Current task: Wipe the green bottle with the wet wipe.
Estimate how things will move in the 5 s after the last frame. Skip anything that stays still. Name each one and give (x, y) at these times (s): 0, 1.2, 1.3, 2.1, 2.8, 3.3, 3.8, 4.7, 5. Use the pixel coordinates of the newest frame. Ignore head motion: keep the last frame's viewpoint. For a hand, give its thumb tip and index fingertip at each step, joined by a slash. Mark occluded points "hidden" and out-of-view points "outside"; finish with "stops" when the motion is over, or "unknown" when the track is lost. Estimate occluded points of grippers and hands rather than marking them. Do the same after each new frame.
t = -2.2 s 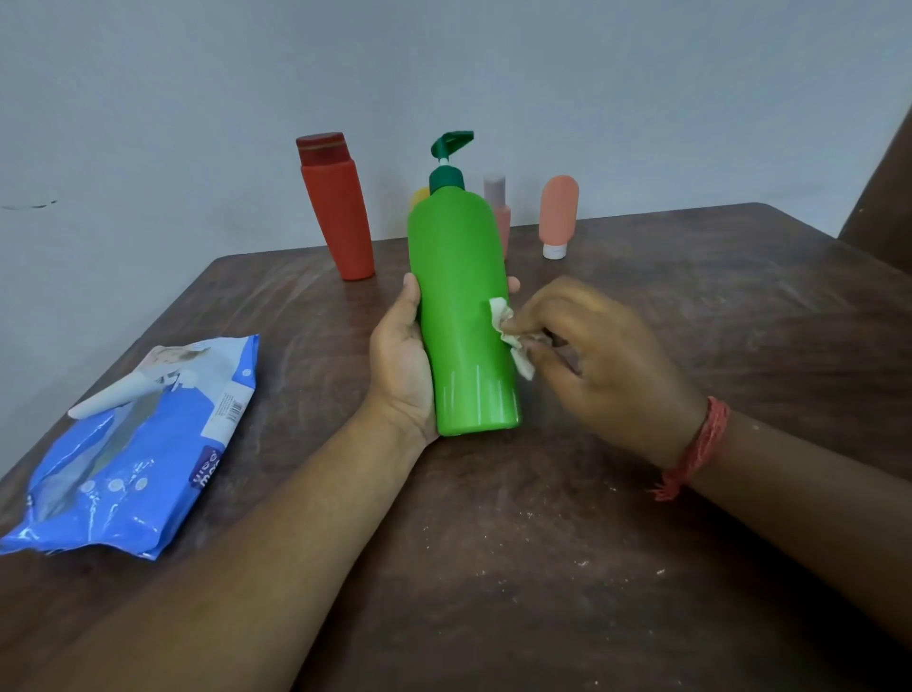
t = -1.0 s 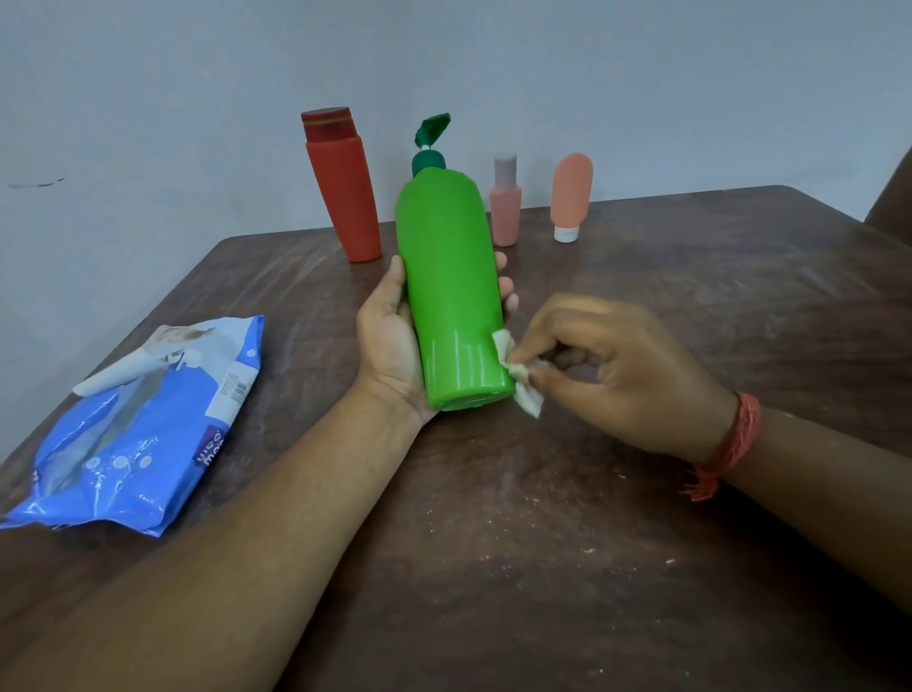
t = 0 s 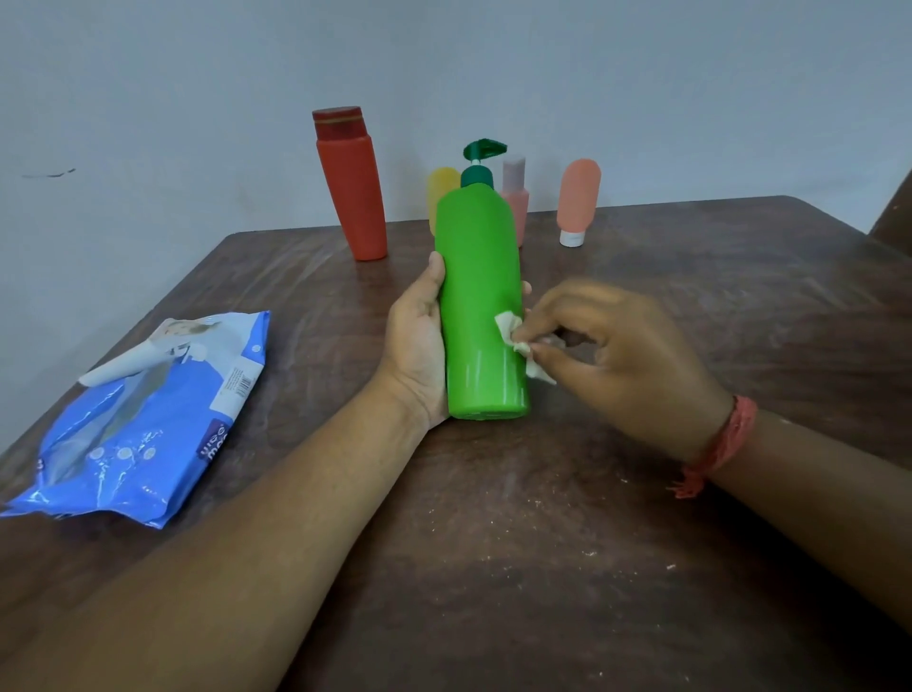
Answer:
green pump bottle: (480, 297) (488, 296) (487, 298) (480, 298) (460, 291) (462, 286) (467, 285) (481, 287) (550, 322)
white wet wipe: (519, 340) (482, 365) (479, 414) (491, 413) (450, 395) (444, 392) (446, 393) (513, 342) (617, 233)
left hand: (446, 256)/(524, 272) (495, 251)/(497, 272) (485, 252)/(507, 276) (435, 264)/(517, 282) (414, 269)/(506, 280) (414, 266)/(511, 277) (424, 265)/(515, 283) (437, 255)/(531, 269) (506, 270)/(597, 302)
right hand: (529, 342)/(520, 335) (522, 356)/(479, 352) (518, 393)/(474, 390) (528, 397)/(501, 406) (470, 381)/(475, 392) (464, 384)/(472, 395) (467, 377)/(471, 391) (517, 338)/(523, 345) (627, 231)/(622, 230)

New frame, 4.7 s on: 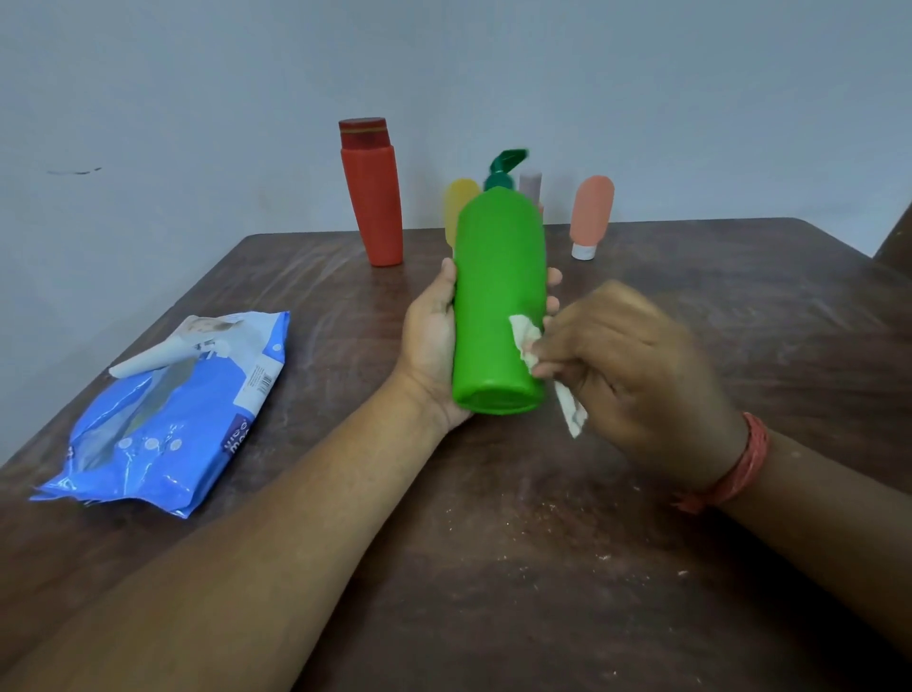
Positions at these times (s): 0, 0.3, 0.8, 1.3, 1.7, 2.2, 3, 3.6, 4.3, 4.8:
green pump bottle: (500, 295) (566, 332) (532, 321) (569, 337) (535, 312) (516, 319) (508, 313) (574, 323) (568, 339) (567, 344)
white wet wipe: (533, 350) (635, 249) (552, 295) (591, 200) (484, 403) (532, 336) (533, 328) (624, 271) (642, 260) (617, 224)
left hand: (459, 264)/(550, 280) (526, 280)/(613, 314) (500, 266)/(588, 293) (524, 265)/(606, 292) (455, 258)/(564, 300) (471, 261)/(554, 297) (478, 249)/(551, 277) (513, 294)/(537, 289) (512, 269)/(638, 339) (524, 267)/(635, 357)
right hand: (538, 346)/(542, 353) (644, 246)/(640, 246) (599, 304)/(571, 289) (626, 222)/(603, 192) (540, 412)/(491, 407) (557, 330)/(540, 325) (557, 327)/(547, 327) (620, 272)/(617, 258) (653, 247)/(656, 226) (648, 253)/(621, 224)

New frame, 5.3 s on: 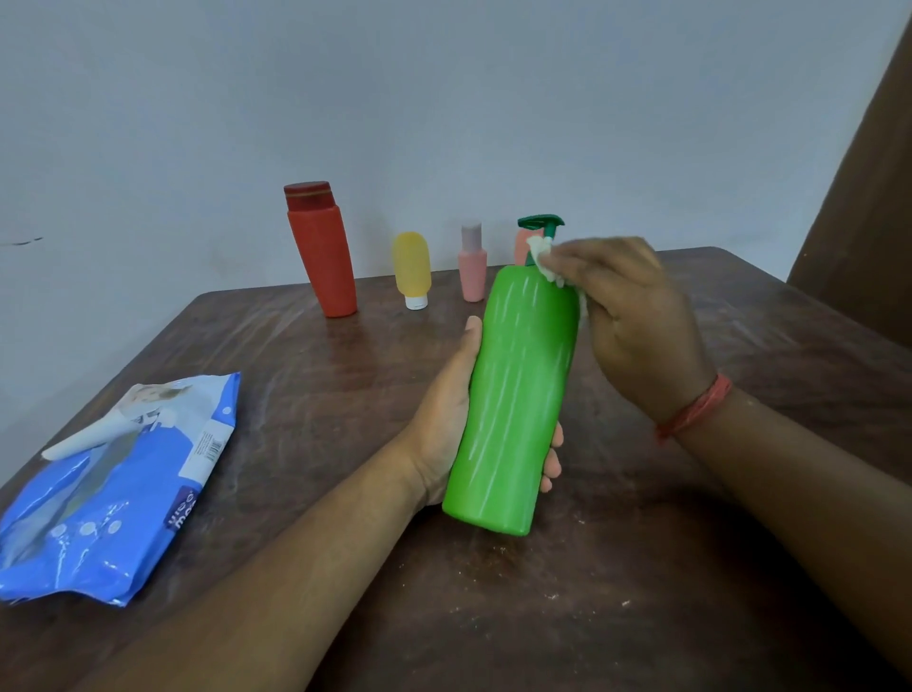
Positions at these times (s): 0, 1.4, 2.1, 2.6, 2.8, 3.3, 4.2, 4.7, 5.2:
green pump bottle: (516, 392) (509, 400) (513, 403) (512, 403) (508, 403) (507, 403) (496, 392) (500, 384) (470, 366)
white wet wipe: (543, 258) (516, 299) (527, 291) (515, 291) (500, 353) (496, 329) (492, 359) (550, 286) (511, 328)
left hand: (481, 318)/(576, 409) (488, 326)/(572, 411) (475, 327)/(573, 405) (468, 326)/(572, 408) (461, 323)/(569, 408) (455, 323)/(566, 404) (439, 321)/(556, 382) (452, 322)/(560, 390) (428, 310)/(535, 374)
right hand: (583, 273)/(554, 251) (560, 317)/(519, 298) (568, 317)/(524, 260) (559, 318)/(516, 261) (547, 348)/(493, 316) (551, 337)/(496, 298) (532, 357)/(494, 333) (564, 303)/(554, 276) (528, 336)/(519, 329)

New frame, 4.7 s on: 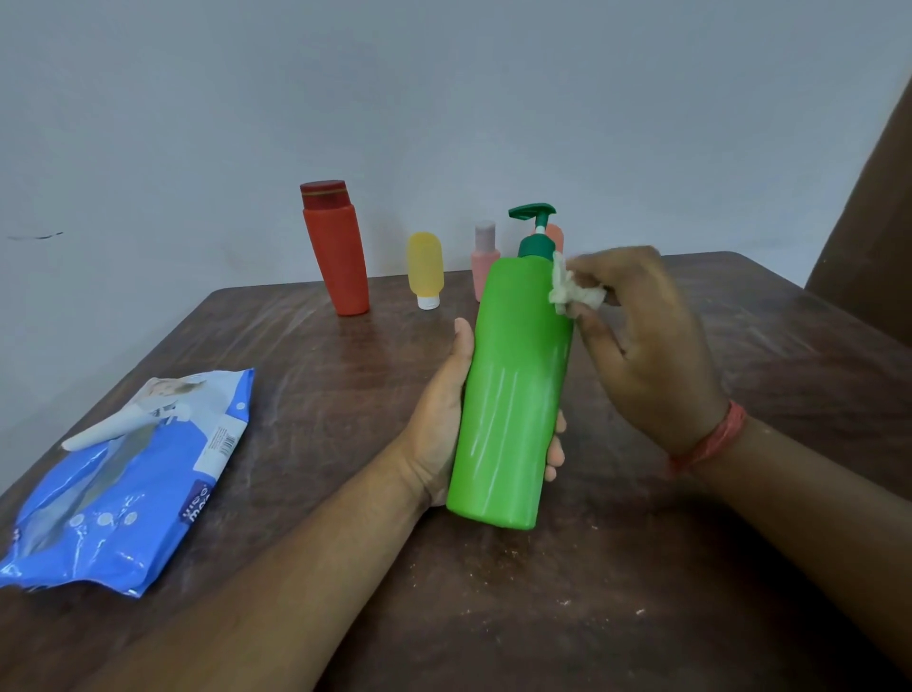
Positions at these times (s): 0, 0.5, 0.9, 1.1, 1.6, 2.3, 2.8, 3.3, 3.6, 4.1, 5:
green pump bottle: (514, 387) (485, 367) (496, 379) (489, 379) (496, 381) (505, 385) (507, 366) (499, 368) (495, 367) (486, 359) (482, 362)
white wet wipe: (567, 288) (526, 331) (557, 293) (527, 335) (563, 286) (491, 306) (451, 457) (468, 402) (463, 433) (459, 434) (516, 322)
left hand: (468, 323)/(576, 393) (444, 311)/(550, 377) (462, 314)/(556, 394) (456, 315)/(551, 390) (462, 316)/(555, 392) (460, 324)/(549, 377) (459, 323)/(532, 370) (462, 327)/(526, 383) (461, 325)/(532, 366) (467, 316)/(535, 350) (447, 315)/(519, 339)
right hand: (581, 306)/(571, 278) (544, 339)/(535, 332) (564, 308)/(559, 299) (554, 343)/(533, 330) (575, 310)/(565, 275) (539, 330)/(506, 299) (494, 442)/(459, 439) (508, 400)/(474, 396) (519, 417)/(473, 425) (501, 426)/(475, 423) (540, 348)/(522, 335)

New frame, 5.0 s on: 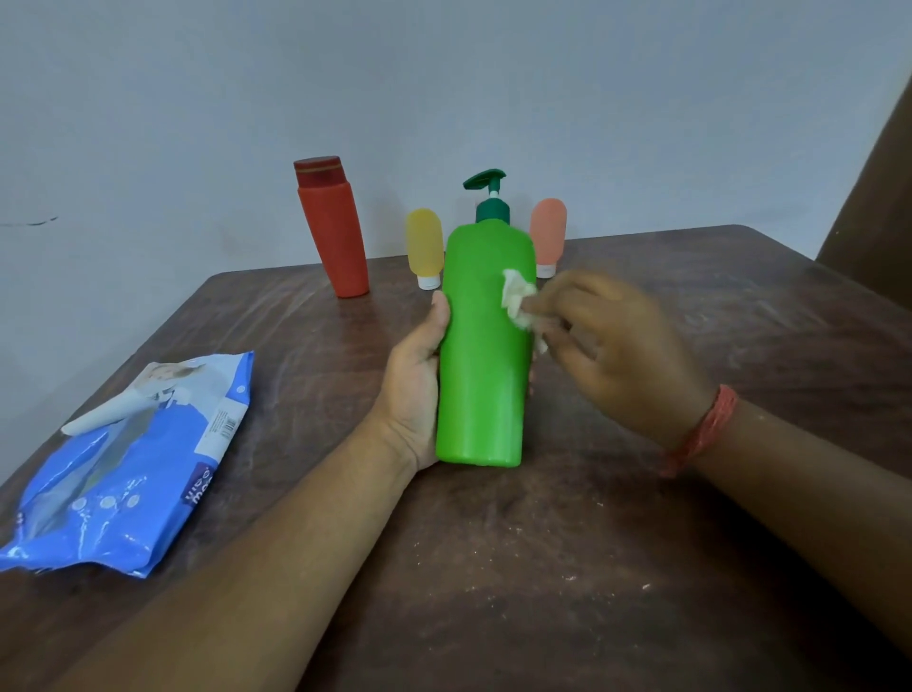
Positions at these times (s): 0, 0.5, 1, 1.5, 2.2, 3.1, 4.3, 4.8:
green pump bottle: (484, 340) (451, 324) (445, 320) (444, 323) (474, 335) (496, 354) (529, 372) (527, 371)
white wet wipe: (519, 298) (478, 407) (453, 424) (481, 422) (491, 318) (529, 297) (555, 276) (536, 282)
left hand: (448, 292)/(522, 316) (408, 289)/(486, 309) (401, 286)/(482, 303) (399, 290)/(484, 314) (441, 293)/(509, 309) (466, 301)/(543, 331) (501, 312)/(583, 373) (486, 304)/(578, 361)
right hand: (544, 324)/(525, 312) (508, 410)/(490, 402) (489, 420)/(471, 418) (508, 401)/(490, 408) (517, 329)/(512, 324) (563, 304)/(549, 286) (596, 274)/(559, 257) (572, 279)/(540, 270)

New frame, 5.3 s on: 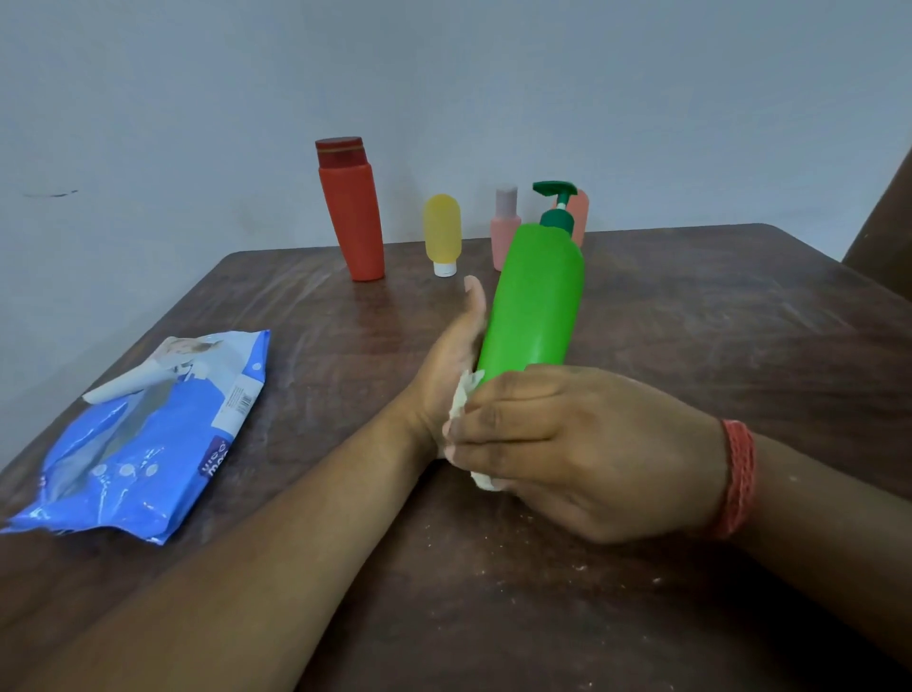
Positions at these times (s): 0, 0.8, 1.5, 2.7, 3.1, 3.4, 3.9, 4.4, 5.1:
green pump bottle: (527, 331) (512, 338) (526, 348) (529, 357) (527, 360) (521, 353) (527, 359) (498, 336) (479, 323)
white wet wipe: (465, 407) (574, 272) (591, 267) (573, 244) (524, 250) (560, 242) (586, 210) (529, 306) (514, 381)
left hand: (489, 276)/(561, 351) (482, 285)/(565, 322) (503, 295)/(579, 335) (511, 288)/(590, 339) (513, 294)/(594, 348) (501, 292)/(590, 327) (506, 297)/(596, 337) (468, 286)/(539, 302) (444, 283)/(525, 308)
right hand: (493, 454)/(455, 442) (583, 296)/(578, 291) (597, 288)/(595, 282) (606, 246)/(569, 229) (576, 274)/(544, 259) (601, 279)/(575, 251) (629, 250)/(602, 222) (560, 323)/(538, 306) (539, 373)/(513, 373)

